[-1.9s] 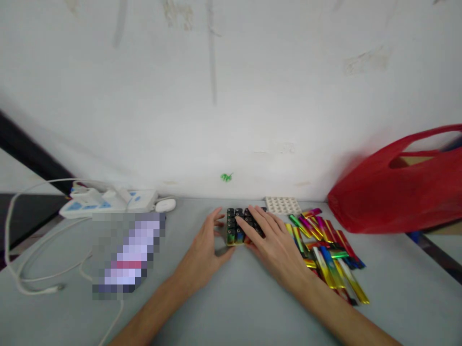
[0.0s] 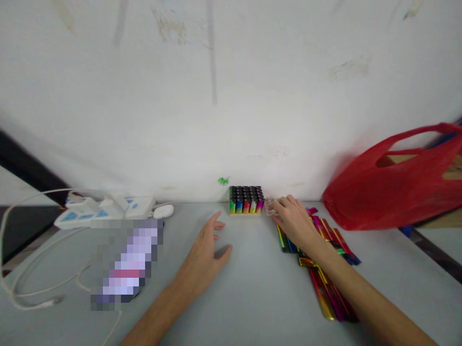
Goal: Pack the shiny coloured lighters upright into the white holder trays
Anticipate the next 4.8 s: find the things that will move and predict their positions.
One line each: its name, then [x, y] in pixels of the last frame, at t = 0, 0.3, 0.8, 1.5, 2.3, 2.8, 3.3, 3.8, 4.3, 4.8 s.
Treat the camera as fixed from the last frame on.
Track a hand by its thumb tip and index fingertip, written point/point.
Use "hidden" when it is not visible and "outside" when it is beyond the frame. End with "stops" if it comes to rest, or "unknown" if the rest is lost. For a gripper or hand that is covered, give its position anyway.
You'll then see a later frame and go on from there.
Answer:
white holder tray: [281, 207] [279, 206] [274, 220] [239, 258] [239, 257] [242, 244] [239, 256] [241, 264] [242, 268] [243, 271]
green and gold lighter: [282, 239] [282, 239] [282, 239] [282, 239] [282, 239] [282, 239] [282, 239] [282, 239] [273, 239] [246, 237]
left hand: [226, 245]/[220, 215] [226, 246]/[221, 215] [228, 236]/[222, 215] [234, 240]/[241, 242] [240, 278]/[240, 235] [235, 251]/[242, 229] [232, 258]/[246, 232] [236, 265]/[244, 241] [236, 269]/[245, 242] [237, 270]/[247, 239]
right hand: [274, 215]/[271, 211] [270, 211]/[271, 213] [281, 244]/[268, 243] [259, 248]/[253, 247] [256, 258]/[246, 247] [254, 260]/[247, 259] [247, 277]/[242, 280] [271, 242]/[268, 245] [277, 242]/[278, 243] [265, 245]/[262, 246]

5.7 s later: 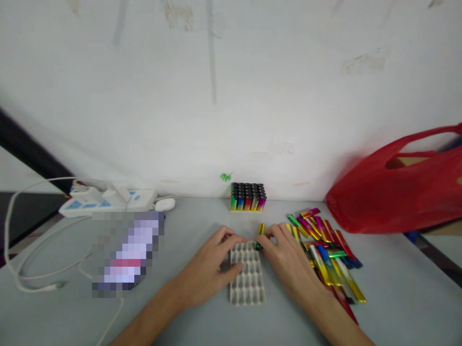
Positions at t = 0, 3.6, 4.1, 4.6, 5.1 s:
green and gold lighter: [260, 236] [279, 242] [281, 245] [280, 247] [278, 247]
right hand: [265, 247]/[256, 243] [280, 224]/[266, 244] [278, 225]/[284, 258] [275, 230]/[285, 260] [274, 233]/[281, 262]

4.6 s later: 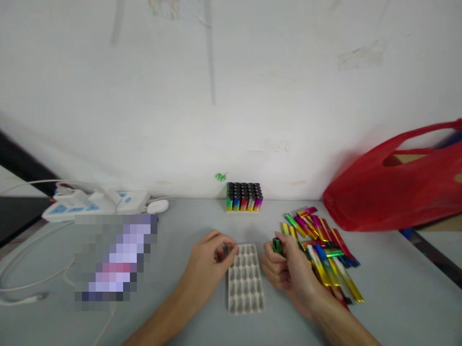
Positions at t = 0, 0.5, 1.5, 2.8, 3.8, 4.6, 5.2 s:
green and gold lighter: [277, 249] [275, 249] [281, 243] [259, 246] stops
blue and gold lighter: hidden hidden hidden hidden [285, 242] [273, 238] [272, 233]
left hand: [236, 249]/[238, 252] [240, 253]/[240, 248] [241, 256]/[242, 250] stops
right hand: [272, 232]/[282, 261] [270, 234]/[279, 264] [278, 223]/[277, 251] [254, 243]/[256, 242] [274, 236]/[268, 230] [272, 239]/[276, 240] [271, 226]/[279, 231]

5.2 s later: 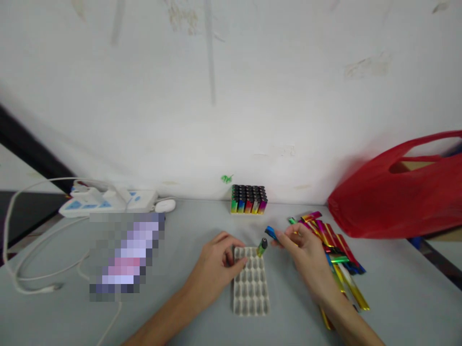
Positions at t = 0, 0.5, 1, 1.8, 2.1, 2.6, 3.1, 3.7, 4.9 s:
blue and gold lighter: [276, 235] [281, 233] [283, 244] [281, 250] [281, 246] [280, 250] [281, 244] [268, 246] [256, 247]
right hand: [275, 228]/[283, 234] [273, 231]/[270, 231] [279, 226]/[283, 257] [274, 238]/[282, 262] [276, 233]/[283, 259] [274, 237]/[281, 261] [280, 226]/[271, 243] [272, 242]/[269, 234] [283, 232]/[283, 231]

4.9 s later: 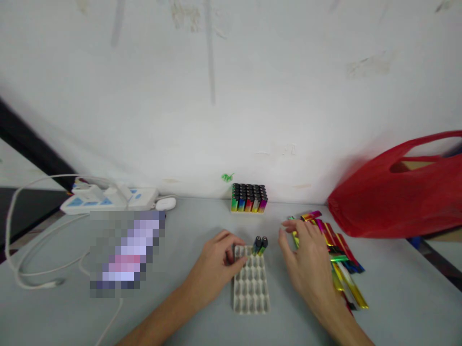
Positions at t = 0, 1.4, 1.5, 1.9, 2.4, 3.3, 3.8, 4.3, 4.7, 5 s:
green and gold lighter: [297, 240] [279, 234] [281, 234] [286, 232] [289, 240] [285, 242] [281, 246] stops
right hand: [283, 231]/[283, 230] [272, 231]/[278, 243] [276, 229]/[285, 246] [278, 229]/[277, 241] [286, 223]/[290, 254] [279, 229]/[287, 255] [275, 236]/[285, 259] [273, 233]/[281, 258] [274, 235]/[283, 258] [277, 227]/[277, 252]

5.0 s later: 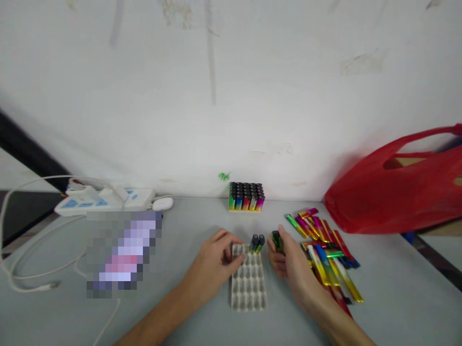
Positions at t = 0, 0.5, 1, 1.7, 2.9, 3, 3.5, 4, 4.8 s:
green and gold lighter: [277, 241] [274, 245] [253, 241] [250, 245] stops
magenta and gold lighter: [308, 211] [308, 211] [308, 211] [308, 211] [308, 211] [308, 211] [306, 213] [297, 220] [283, 232]
right hand: [274, 225]/[274, 250] [269, 232]/[263, 230] [256, 247]/[254, 236] [249, 249]/[246, 240] [282, 226]/[278, 219] [287, 226]/[285, 216] [287, 227]/[293, 215] [286, 227]/[286, 219] [281, 233]/[279, 228]

